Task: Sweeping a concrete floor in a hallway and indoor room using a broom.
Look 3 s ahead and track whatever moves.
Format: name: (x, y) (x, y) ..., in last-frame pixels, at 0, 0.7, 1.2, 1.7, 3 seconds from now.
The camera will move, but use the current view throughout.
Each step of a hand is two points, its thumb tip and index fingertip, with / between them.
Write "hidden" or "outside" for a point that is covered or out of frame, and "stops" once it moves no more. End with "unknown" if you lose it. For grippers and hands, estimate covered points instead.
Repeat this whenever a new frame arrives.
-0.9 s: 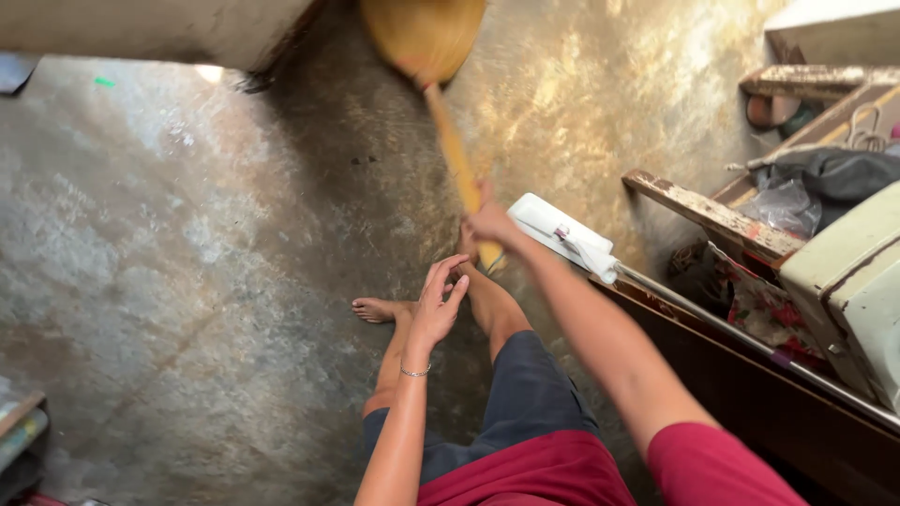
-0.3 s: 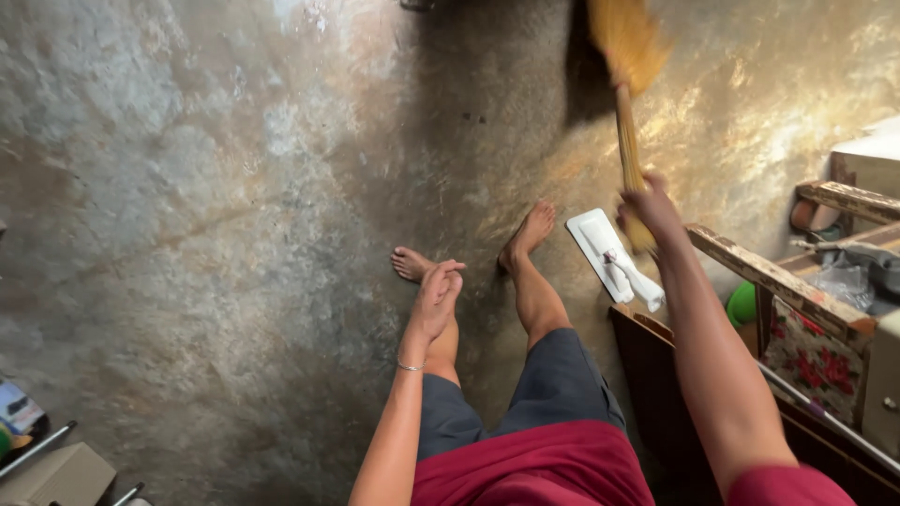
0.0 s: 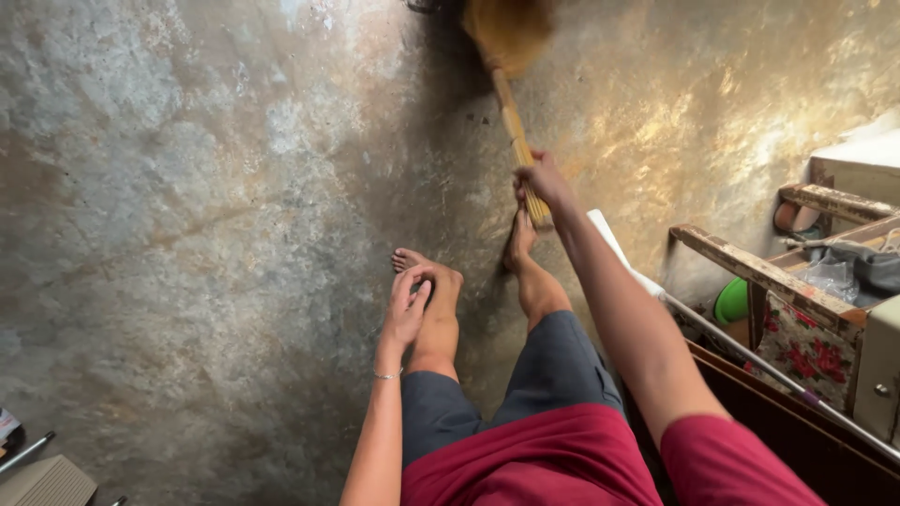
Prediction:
yellow straw broom: (503, 93) (838, 41) (816, 47) (809, 39) (796, 60)
left hand: (428, 285)/(427, 271) (651, 129)/(642, 101) (716, 74)/(710, 49) (724, 81)/(716, 61) (686, 110)/(678, 91)
right hand: (518, 171)/(528, 152) (766, 117)/(798, 99) (763, 157)/(781, 136) (756, 178)/(780, 146) (763, 197)/(775, 164)

